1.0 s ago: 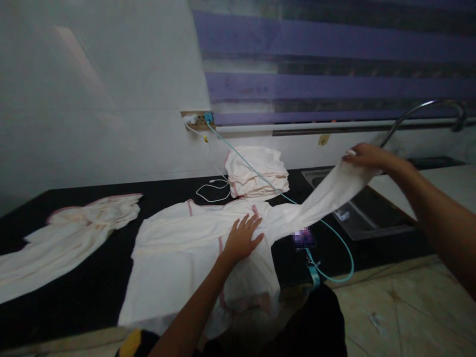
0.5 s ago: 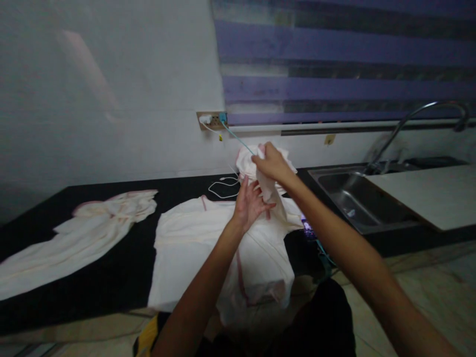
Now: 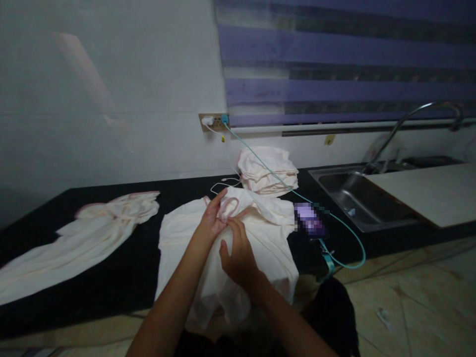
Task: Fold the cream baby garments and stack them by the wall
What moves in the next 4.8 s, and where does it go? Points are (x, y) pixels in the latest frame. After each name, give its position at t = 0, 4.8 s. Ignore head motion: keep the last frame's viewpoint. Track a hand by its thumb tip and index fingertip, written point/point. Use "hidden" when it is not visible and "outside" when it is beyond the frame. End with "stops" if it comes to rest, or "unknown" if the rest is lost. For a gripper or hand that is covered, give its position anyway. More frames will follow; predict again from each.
cream baby garment with pink trim: (223, 253) (226, 279)
right hand: (223, 246)/(225, 221) (295, 316)/(292, 320)

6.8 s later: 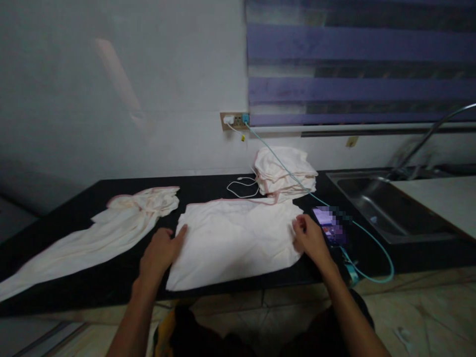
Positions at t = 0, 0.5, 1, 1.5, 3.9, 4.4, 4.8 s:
cream baby garment with pink trim: (237, 243) (238, 243) (235, 244) (236, 245) (265, 240) stops
left hand: (185, 227)/(173, 234) (180, 247)/(175, 256) (179, 247)/(173, 255) (187, 228)/(178, 245) (274, 227)/(267, 209) stops
right hand: (294, 224)/(295, 224) (298, 252)/(302, 258) (294, 257)/(296, 247) (298, 247)/(295, 235) (262, 298)/(258, 281) (266, 250)/(262, 244) (282, 294)/(274, 267)

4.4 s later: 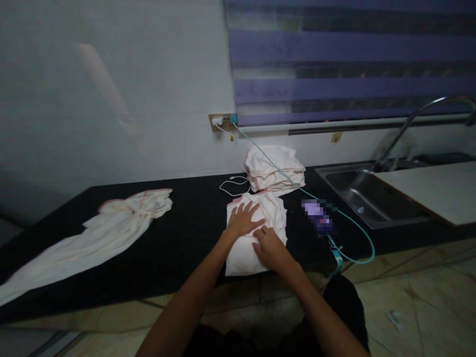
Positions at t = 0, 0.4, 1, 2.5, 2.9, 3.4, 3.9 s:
cream baby garment with pink trim: (256, 234) (257, 234) (258, 230) (245, 257) stops
left hand: (264, 221)/(258, 205) (264, 220)/(258, 205) (262, 210)/(264, 209) (196, 287)/(223, 262) (190, 292)/(221, 266) (199, 285)/(224, 262) (206, 288)/(226, 263)
right hand: (256, 242)/(253, 237) (273, 281)/(265, 257) (232, 251)/(240, 231) (268, 276)/(253, 267) (263, 269)/(249, 261) (264, 271)/(250, 261) (265, 274)/(248, 268)

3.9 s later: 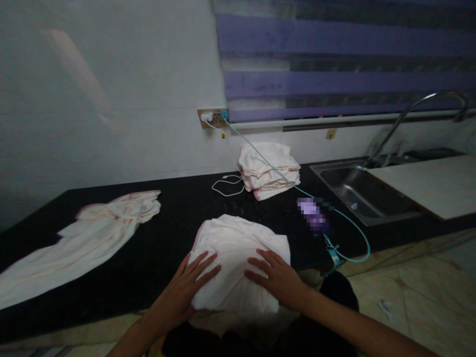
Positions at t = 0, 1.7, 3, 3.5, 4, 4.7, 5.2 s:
cream baby garment with pink trim: (239, 263) (244, 268) (246, 271) (246, 271) (253, 238) (256, 167) (264, 155)
left hand: (200, 296)/(221, 269) (228, 245)/(229, 243) (232, 255)/(223, 259) (234, 254)/(224, 261) (240, 213)/(239, 211) (246, 153)/(250, 156) (251, 136)/(246, 131)
right hand: (262, 279)/(244, 273) (261, 233)/(260, 231) (258, 240)/(258, 245) (258, 241)/(259, 246) (267, 209)/(265, 209) unknown

